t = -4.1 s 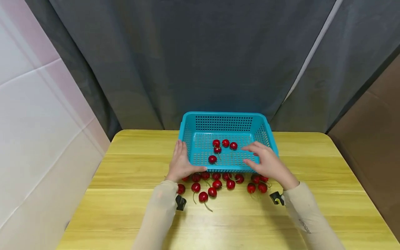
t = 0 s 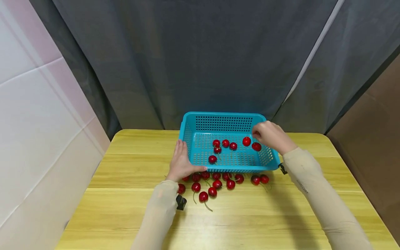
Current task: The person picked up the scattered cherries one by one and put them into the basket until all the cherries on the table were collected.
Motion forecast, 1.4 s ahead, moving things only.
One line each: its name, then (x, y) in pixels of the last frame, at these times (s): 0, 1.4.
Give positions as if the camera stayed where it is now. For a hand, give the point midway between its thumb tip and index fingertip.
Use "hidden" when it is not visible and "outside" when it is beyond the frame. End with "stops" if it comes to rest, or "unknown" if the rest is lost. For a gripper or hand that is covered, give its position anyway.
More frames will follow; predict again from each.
pair of red cherries: (251, 144) (243, 138)
right hand: (245, 137) (237, 131)

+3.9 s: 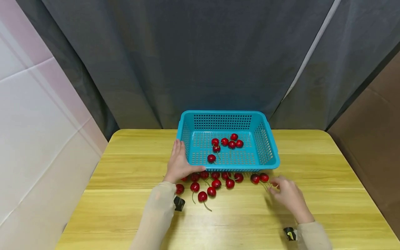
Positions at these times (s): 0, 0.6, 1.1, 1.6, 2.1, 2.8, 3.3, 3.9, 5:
pair of red cherries: (259, 178) (259, 178) (260, 179) (260, 180) (259, 178) (262, 184) (266, 179) (269, 162) (261, 140)
right hand: (260, 186) (257, 189) (257, 192) (257, 193) (258, 187) (260, 180) (264, 173) (265, 155) (258, 131)

